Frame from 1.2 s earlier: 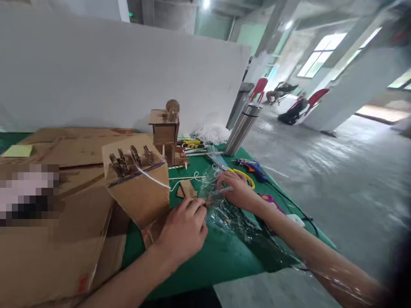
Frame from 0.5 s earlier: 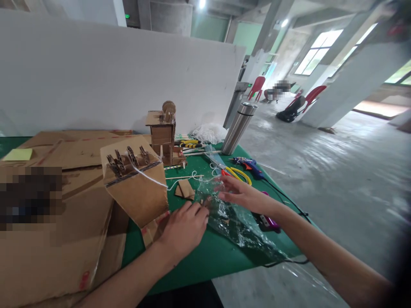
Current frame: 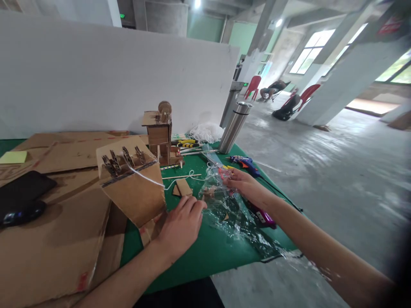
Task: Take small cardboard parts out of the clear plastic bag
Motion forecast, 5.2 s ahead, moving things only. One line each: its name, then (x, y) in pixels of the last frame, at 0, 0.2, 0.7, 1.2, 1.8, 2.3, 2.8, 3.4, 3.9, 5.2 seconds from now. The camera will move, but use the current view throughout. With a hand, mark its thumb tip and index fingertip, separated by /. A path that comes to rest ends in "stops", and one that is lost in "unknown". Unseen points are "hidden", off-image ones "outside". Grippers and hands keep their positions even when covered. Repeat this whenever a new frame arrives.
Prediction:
clear plastic bag: (234, 212) (232, 211) (227, 207) (226, 211) (221, 204) (226, 208) (228, 209) (227, 206) (210, 199) (205, 189)
left hand: (199, 213)/(205, 212) (198, 215)/(204, 217) (201, 218)/(201, 224) (197, 216)/(200, 219) (196, 215)/(200, 219) (195, 214)/(198, 219) (195, 214)/(198, 219) (195, 215)/(198, 219) (196, 213)/(198, 217) (198, 209)/(204, 206)
right hand: (220, 180)/(221, 176) (219, 181)/(220, 174) (236, 201)/(226, 179) (226, 202)/(212, 189) (229, 216)/(215, 191) (278, 195)/(264, 193) (281, 244)/(271, 207) (258, 219)/(255, 219) (209, 189)/(208, 182) (211, 227)/(210, 210)

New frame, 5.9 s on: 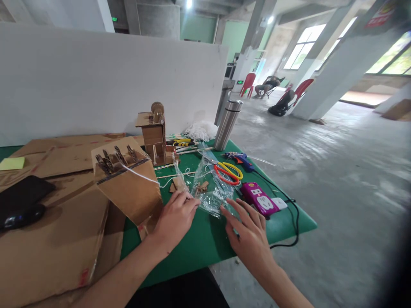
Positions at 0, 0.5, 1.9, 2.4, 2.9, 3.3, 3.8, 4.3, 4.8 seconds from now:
clear plastic bag: (207, 190) (207, 193) (198, 192) (203, 199) (203, 199) (205, 203) (208, 206) (207, 204) (212, 208)
bunch of small cardboard parts: (202, 187) (202, 187) (202, 187) (202, 187) (202, 187) (199, 192) (200, 193) (201, 195) (202, 198)
left hand: (196, 204)/(200, 205) (196, 205)/(201, 205) (196, 206)/(201, 206) (193, 208)/(202, 207) (191, 207)/(197, 200) (189, 205)/(195, 196) (192, 201)/(195, 190) (194, 203)/(196, 189) (190, 205)/(199, 193)
right hand: (230, 218)/(220, 208) (231, 220)/(221, 208) (220, 209)/(215, 207) (189, 167)/(193, 177) (200, 174)/(205, 181) (217, 172)/(220, 178) (224, 182)/(226, 181) (212, 203)/(208, 197) (232, 213)/(238, 207)

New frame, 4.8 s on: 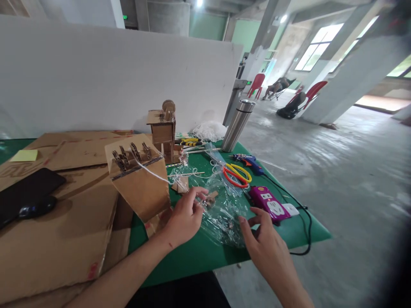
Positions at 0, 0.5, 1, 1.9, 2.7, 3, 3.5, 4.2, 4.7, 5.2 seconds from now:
clear plastic bag: (221, 210) (221, 210) (214, 198) (234, 205) (233, 211) (234, 211) (238, 213) (235, 211) (225, 211) (220, 207)
bunch of small cardboard parts: (210, 198) (210, 197) (210, 196) (217, 205) (212, 210) (212, 211) (214, 218) (214, 219) (213, 218) (217, 220)
left hand: (198, 205)/(207, 194) (211, 222)/(215, 186) (200, 208)/(209, 180) (210, 213)/(210, 217) (207, 210)/(203, 215) (208, 208)/(203, 213) (208, 209)/(202, 212) (204, 205)/(203, 209) (201, 204)/(203, 203) (219, 229)/(218, 213)
right hand: (242, 216)/(247, 210) (237, 213)/(243, 201) (229, 220)/(239, 217) (277, 209)/(276, 210) (252, 231)/(253, 219) (262, 230)/(259, 232) (261, 220)/(262, 222) (262, 217)/(261, 216) (241, 212)/(235, 208) (227, 216)/(226, 217)

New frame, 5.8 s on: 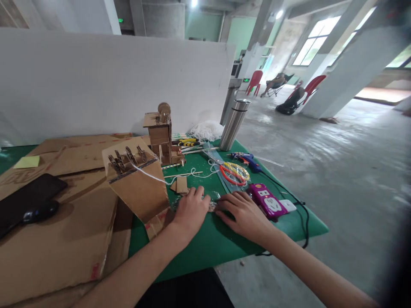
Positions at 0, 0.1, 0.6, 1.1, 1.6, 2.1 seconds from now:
clear plastic bag: (214, 202) (213, 201) (212, 207) (207, 180) (202, 153) hidden
left hand: (203, 204)/(205, 205) (204, 209)/(206, 204) (205, 201)/(207, 199) (238, 227)/(223, 193) (192, 251)/(191, 221) (171, 250)/(175, 232)
right hand: (218, 211)/(218, 208) (218, 208)/(218, 207) (208, 212)/(203, 198) (219, 192)/(206, 196) (203, 141)/(207, 160) (189, 155)/(188, 155)

